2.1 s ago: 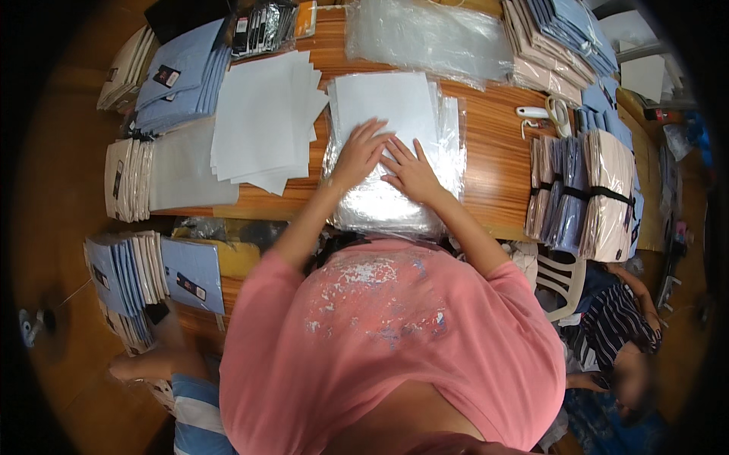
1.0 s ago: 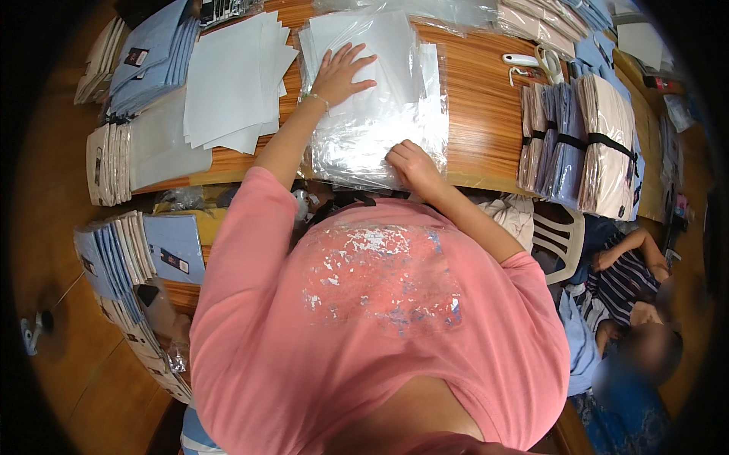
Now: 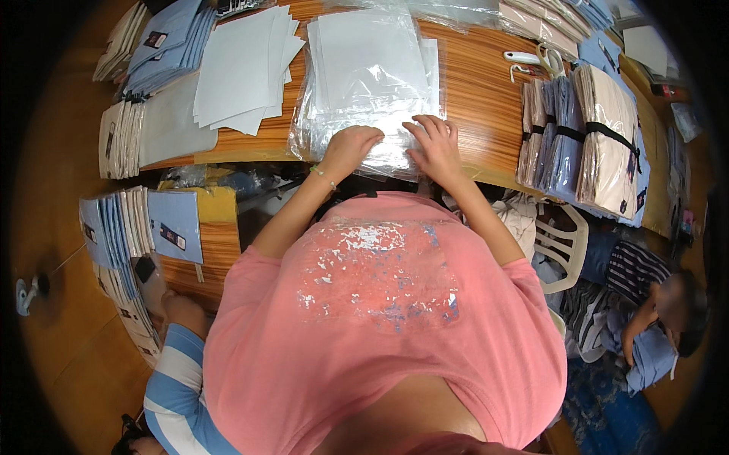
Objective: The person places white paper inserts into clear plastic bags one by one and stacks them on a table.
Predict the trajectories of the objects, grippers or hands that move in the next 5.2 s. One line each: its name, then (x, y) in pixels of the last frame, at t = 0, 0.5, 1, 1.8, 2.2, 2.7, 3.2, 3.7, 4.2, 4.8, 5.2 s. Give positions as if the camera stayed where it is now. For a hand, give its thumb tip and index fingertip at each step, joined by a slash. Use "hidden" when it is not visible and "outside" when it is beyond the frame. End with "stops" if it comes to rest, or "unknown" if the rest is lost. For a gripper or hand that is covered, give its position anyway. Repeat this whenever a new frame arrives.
white paper sheet: (369, 57) (369, 57) (369, 57) (369, 57) (369, 57) (364, 67) (364, 85) (369, 75) (359, 17) (232, 75) (236, 71)
clear plastic bag: (369, 83) (367, 86) (367, 89) (371, 89) (372, 88) (364, 89) (360, 97) (363, 83) (353, 11) outside outside
left hand: (379, 140)/(383, 136) (358, 153)/(366, 140) (355, 154)/(366, 138) (338, 151)/(330, 153) (335, 147)/(314, 134) (356, 150)/(357, 138) (340, 121)/(337, 115) (349, 108)/(343, 98) (333, 46)/(331, 30) (221, 123)/(214, 109) (269, 103)/(231, 95)
right hand: (414, 144)/(410, 128) (428, 147)/(423, 132) (415, 152)/(412, 148) (422, 145)/(427, 140) (426, 146)/(448, 139) (390, 131)/(391, 112) (400, 91)/(414, 77) (417, 88)/(426, 87) (444, 15)/(449, 16) (474, 33)/(469, 27) (466, 30)/(460, 27)

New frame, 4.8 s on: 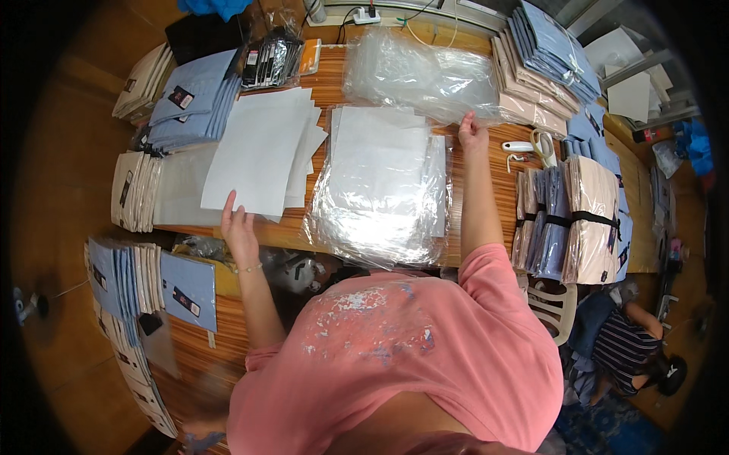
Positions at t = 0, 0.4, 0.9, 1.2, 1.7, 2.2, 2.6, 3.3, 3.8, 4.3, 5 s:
left hand: (245, 206)/(238, 190) (293, 194)/(257, 182) (380, 212)/(382, 193) (385, 170)/(388, 149) (391, 181)/(388, 150) (382, 169)/(379, 140) (388, 256)/(388, 240) (378, 243)/(383, 232) (358, 245)/(364, 238) (350, 241)/(346, 242) (357, 240)/(352, 241)
right hand: (473, 119)/(469, 112) (467, 117)/(461, 113) (394, 189)/(398, 165) (396, 224)/(387, 207) (394, 229)/(391, 225) (401, 264)/(398, 260) (401, 253)/(396, 240) (417, 245)/(410, 240) (431, 238)/(429, 234) (431, 233)/(434, 232) (402, 235)/(402, 215)

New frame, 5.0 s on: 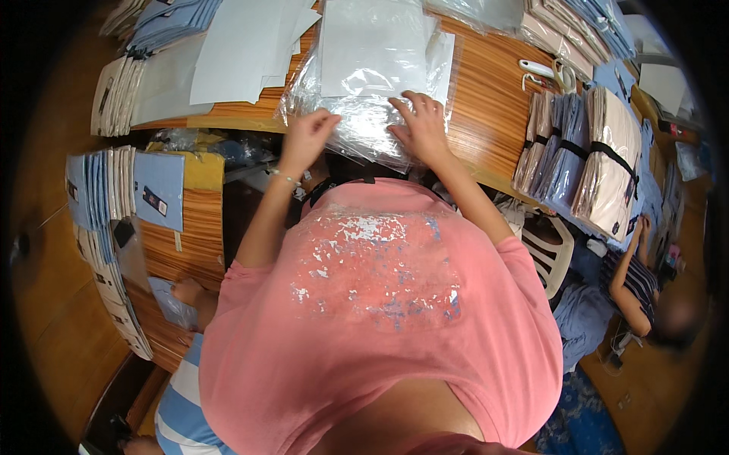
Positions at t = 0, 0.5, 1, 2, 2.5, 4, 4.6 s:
white paper sheet: (374, 43) (365, 74) (368, 62) (374, 66) (377, 78) (240, 36) (240, 36)
clear plastic bag: (372, 69) (361, 89) (362, 74) (367, 79) (364, 86) outside outside
white paper sheet: hidden hidden hidden hidden hidden (364, 32) (384, 36)
left hand: (339, 124)/(334, 127) (336, 116)/(328, 108) (322, 119)/(291, 112) (331, 100)/(332, 90) (339, 121)/(333, 110) (357, 65)/(369, 53) (391, 73)/(397, 42)
right hand: (392, 126)/(395, 103) (375, 100)/(375, 97) (424, 54)/(439, 39) (441, 60)/(448, 55) (444, 79)/(443, 68) (371, 109)/(360, 89) (383, 99)/(382, 96)

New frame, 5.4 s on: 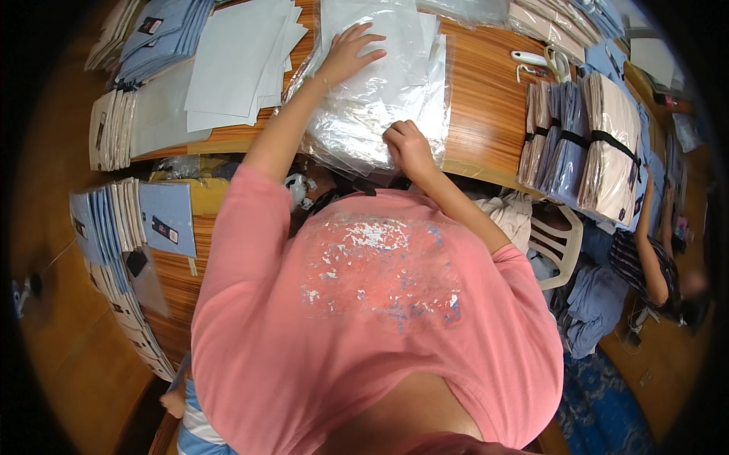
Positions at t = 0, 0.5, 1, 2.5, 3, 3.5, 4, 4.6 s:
white paper sheet: (371, 43) (373, 45) (374, 48) (377, 55) (377, 55) (382, 56) (370, 56) (331, 48)
clear plastic bag: (369, 77) (367, 83) (374, 82) (376, 81) (381, 85) (382, 79) (366, 75) (331, 59)
left hand: (382, 54)/(384, 36) (358, 94)/(370, 73) (357, 99)/(373, 84) (342, 135)/(336, 134) (344, 142)/(333, 140) (382, 140)/(382, 132) (362, 110)/(354, 100) (330, 113)/(320, 100)
right hand: (391, 140)/(385, 133) (378, 149)/(370, 142) (434, 151)/(419, 134) (427, 127)/(431, 125) (431, 131)/(443, 125) (410, 115)/(408, 97) (426, 33)/(433, 26) (410, 6)/(411, 0)

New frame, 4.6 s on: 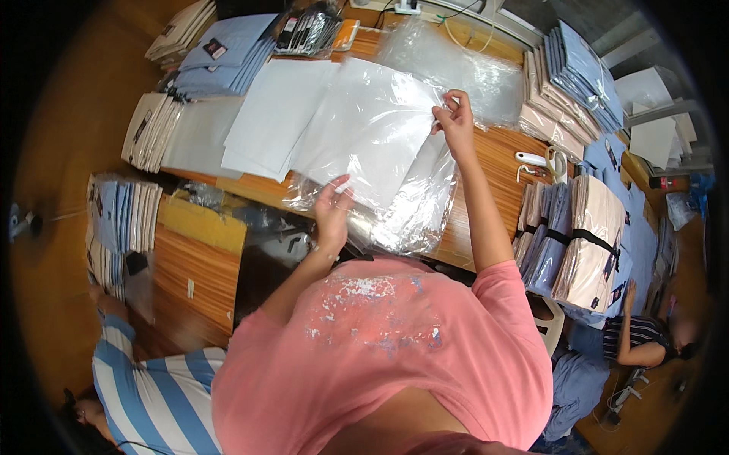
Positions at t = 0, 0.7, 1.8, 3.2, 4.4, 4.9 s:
white paper sheet: (364, 132) (260, 124) (278, 129) stops
clear plastic bag: (362, 141) (449, 79) (449, 85) hidden hidden hidden
left hand: (350, 190)/(345, 176) (255, 159)/(250, 147) (332, 204)/(323, 177) (412, 155)/(418, 134) (349, 218)/(349, 213) (351, 214)/(348, 208)
right hand: (438, 106)/(440, 100) (499, 121)/(495, 118) (448, 78)/(445, 57) (396, 213)/(390, 207) (424, 241)/(421, 233) (422, 230)/(427, 228)

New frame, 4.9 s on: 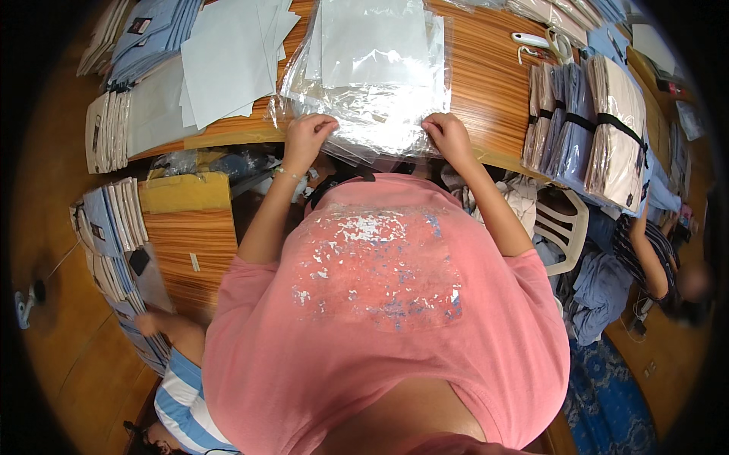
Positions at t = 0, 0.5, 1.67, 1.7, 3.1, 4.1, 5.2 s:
white paper sheet: (374, 36) (376, 36) (385, 44) (383, 45) (226, 66) stops
clear plastic bag: (375, 66) (375, 62) (372, 57) (370, 57) outside hidden hidden
left hand: (336, 127)/(331, 121) (336, 119)/(333, 114) (358, 82)/(354, 65) (354, 84)/(349, 65) (368, 46)/(369, 25) unknown
right hand: (422, 127)/(426, 123) (406, 112)/(410, 91) (446, 47)/(457, 41) (447, 46)/(459, 39) (372, 123)/(360, 108) (377, 105)/(371, 100) (355, 136)/(344, 128)

